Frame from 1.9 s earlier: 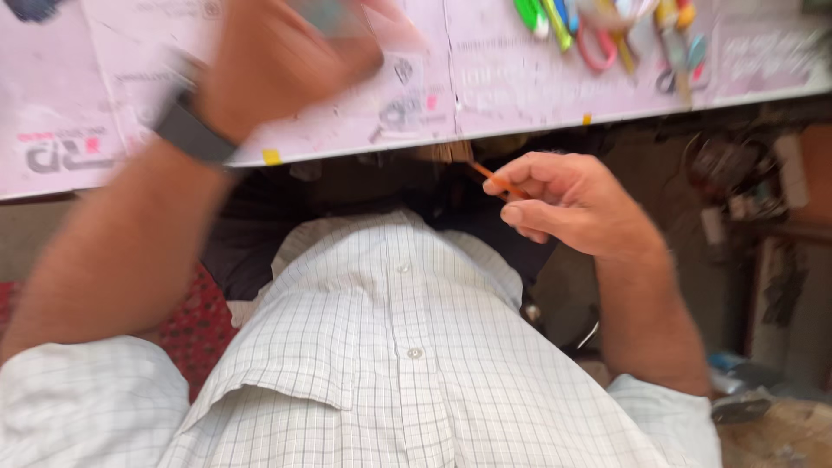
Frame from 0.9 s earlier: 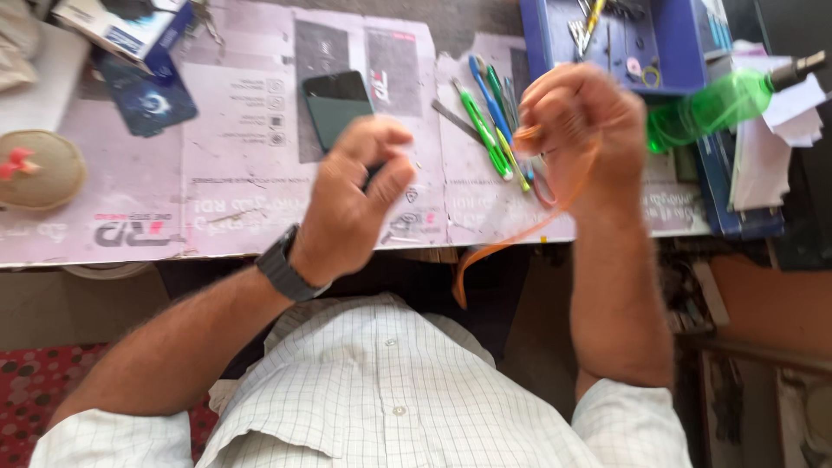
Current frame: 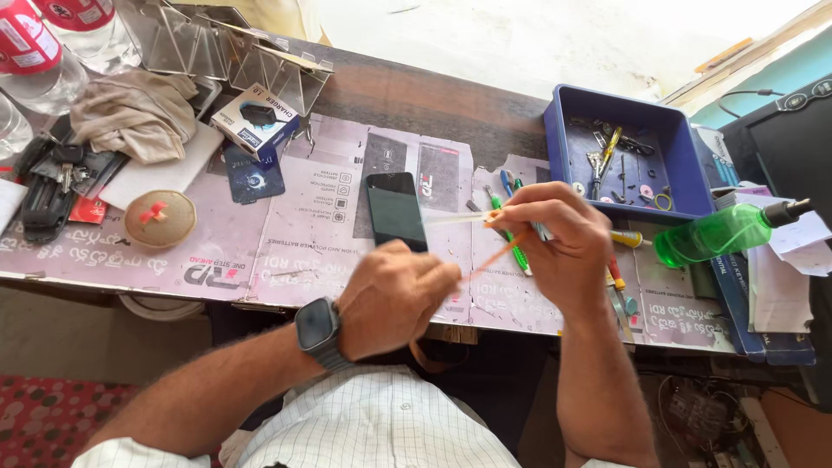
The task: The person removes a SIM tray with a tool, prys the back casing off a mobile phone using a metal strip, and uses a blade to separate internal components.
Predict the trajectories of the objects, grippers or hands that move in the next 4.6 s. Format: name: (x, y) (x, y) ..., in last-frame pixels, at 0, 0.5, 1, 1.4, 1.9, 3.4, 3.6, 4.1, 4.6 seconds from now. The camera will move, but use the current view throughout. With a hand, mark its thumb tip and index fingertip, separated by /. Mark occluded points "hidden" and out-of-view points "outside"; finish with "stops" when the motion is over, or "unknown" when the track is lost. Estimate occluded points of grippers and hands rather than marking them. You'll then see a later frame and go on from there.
teal smartphone: (395, 211) (395, 211) (395, 211) (395, 211) (395, 211) (404, 232) (396, 231) (390, 210) (405, 232)
SIM ejector tool with orange lanyard: (491, 218) (458, 236) (460, 238) (453, 239) (462, 260) (430, 255) (427, 256) (475, 216) (453, 216)
left hand: (456, 296)/(453, 290) (455, 253)/(441, 235) (443, 233)/(438, 236) (439, 225)/(432, 233) (456, 238)/(450, 247) (408, 219)/(397, 224) (401, 221)/(399, 219) (376, 194)/(414, 198) (425, 251)/(411, 189)
right hand: (496, 214)/(505, 213) (475, 243)/(480, 241) (478, 243)/(473, 241) (465, 248)/(460, 237) (459, 276)/(475, 228) (428, 258)/(416, 253) (425, 255)/(412, 251) (482, 217)/(468, 211) (452, 216)/(450, 206)

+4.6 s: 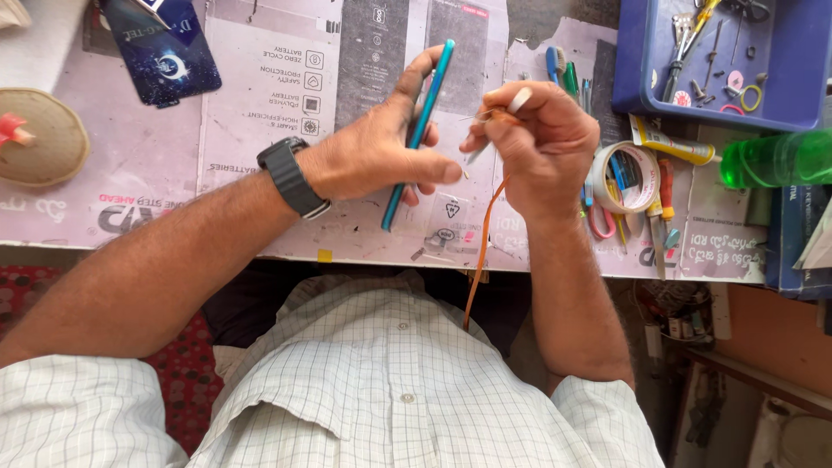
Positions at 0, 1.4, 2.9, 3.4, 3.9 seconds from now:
teal smartphone: (417, 135) (412, 132) (397, 138) stops
SIM ejector tool with orange lanyard: (499, 117) (484, 113) (473, 118) stops
left hand: (448, 175)/(430, 46) (463, 171)/(430, 61) (468, 168)/(425, 61) stops
right hand: (496, 116)/(498, 101) (474, 114)/(475, 96) (459, 119)/(470, 99) (456, 118)/(466, 99) (457, 120)/(464, 106)

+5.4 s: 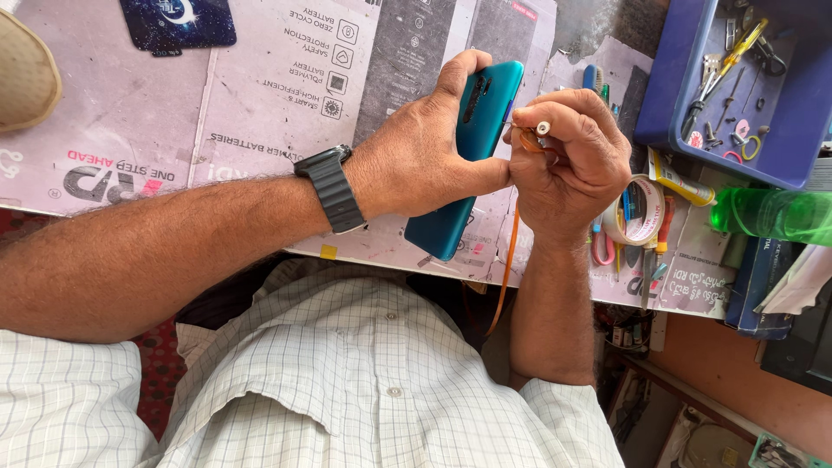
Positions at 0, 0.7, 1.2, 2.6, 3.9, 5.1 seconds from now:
teal smartphone: (471, 148) (472, 149) (450, 116) (485, 115) (488, 106) (482, 111)
SIM ejector tool with orange lanyard: (530, 134) (530, 136) (533, 153) hidden hidden hidden
left hand: (501, 168)/(476, 51) (503, 170)/(479, 49) (468, 133)/(466, 7) (453, 40)/(461, 26) (457, 23)/(452, 50) (448, 23)/(437, 46)
right hand: (510, 122)/(522, 113) (512, 122)/(525, 111) (524, 161)/(531, 126) (472, 151)/(478, 93) (476, 142)/(487, 84) (471, 143)/(482, 91)

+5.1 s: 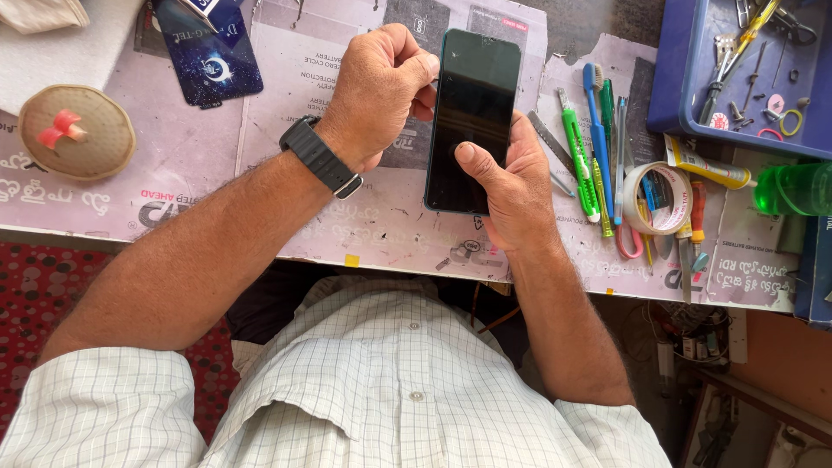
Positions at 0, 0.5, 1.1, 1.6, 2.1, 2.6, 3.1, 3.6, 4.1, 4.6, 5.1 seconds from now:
teal smartphone: (472, 122) (483, 120) (532, 137) (494, 152) (481, 156) (475, 174) (472, 170) (456, 178) (450, 181) stops
small SIM tray: (433, 83) (429, 67) hidden hidden hidden hidden (293, 105) stops
left hand: (435, 56)/(428, 76) (423, 50)/(409, 65) (323, 74)/(329, 76) (330, 84)/(327, 89) unknown
right hand: (463, 149)/(473, 106) (473, 144)/(487, 101) (518, 157)/(534, 114) (490, 178)/(496, 136) (511, 163)/(479, 147) (508, 223)/(442, 161) (460, 220)/(457, 111) (451, 234)/(441, 117) (450, 235)/(437, 125) stops

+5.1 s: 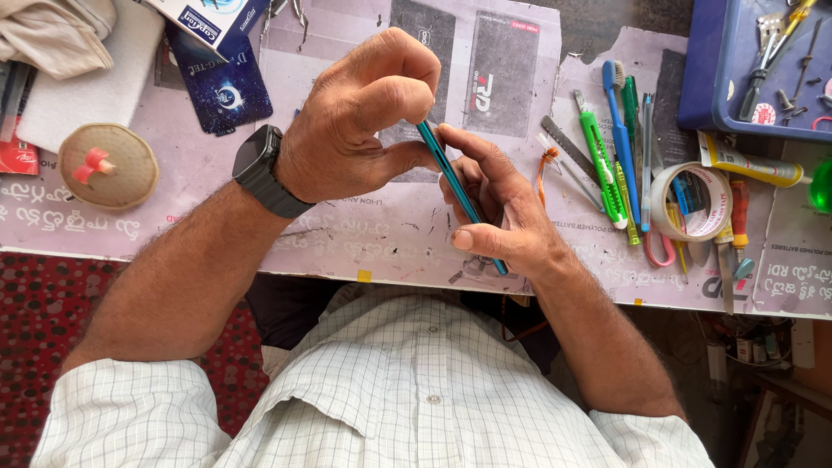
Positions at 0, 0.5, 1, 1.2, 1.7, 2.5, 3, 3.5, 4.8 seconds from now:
teal smartphone: (456, 185) (452, 185) (452, 186) (452, 186) (458, 181) (466, 148) stops
left hand: (451, 166)/(424, 120) (450, 170)/(408, 134) (450, 167)/(408, 132) (448, 165)/(415, 132) (457, 159)/(436, 144) (409, 119)/(429, 95) (396, 130)/(425, 105) (404, 139)/(428, 113) (409, 132)/(444, 104)
right hand: (457, 239)/(444, 130) (457, 243)/(443, 132) (457, 240)/(444, 134) (457, 239)/(444, 134) (456, 232)/(449, 129) (434, 228)/(483, 104) (439, 207)/(501, 110) (446, 190)/(512, 119) (439, 213)/(494, 108)

